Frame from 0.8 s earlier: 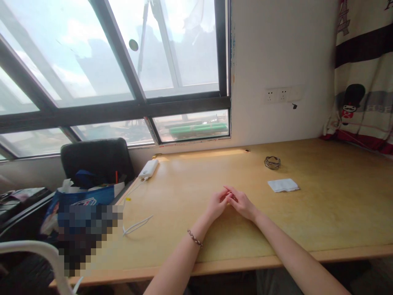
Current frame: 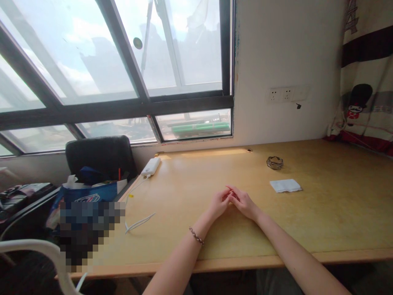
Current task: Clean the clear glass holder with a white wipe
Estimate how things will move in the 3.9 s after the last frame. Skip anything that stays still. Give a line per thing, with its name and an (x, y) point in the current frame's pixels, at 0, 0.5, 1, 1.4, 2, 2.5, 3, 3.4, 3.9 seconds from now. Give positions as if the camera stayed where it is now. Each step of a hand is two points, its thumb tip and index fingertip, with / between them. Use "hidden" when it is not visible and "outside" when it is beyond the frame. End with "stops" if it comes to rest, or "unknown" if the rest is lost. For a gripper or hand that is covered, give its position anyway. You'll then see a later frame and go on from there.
right hand: (230, 198)/(226, 188) (230, 197)/(226, 188) (230, 196)/(226, 188) (231, 196)/(226, 188) (231, 196)/(226, 188) (231, 195)/(226, 188) (231, 195)/(226, 188) (232, 195)/(227, 188) (269, 182)/(271, 180)

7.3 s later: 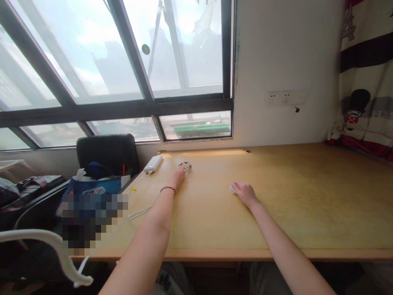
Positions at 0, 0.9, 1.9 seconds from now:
white wipe: (234, 188) (223, 191) hidden
left hand: (184, 174)/(185, 170) (219, 185)/(218, 188) unknown

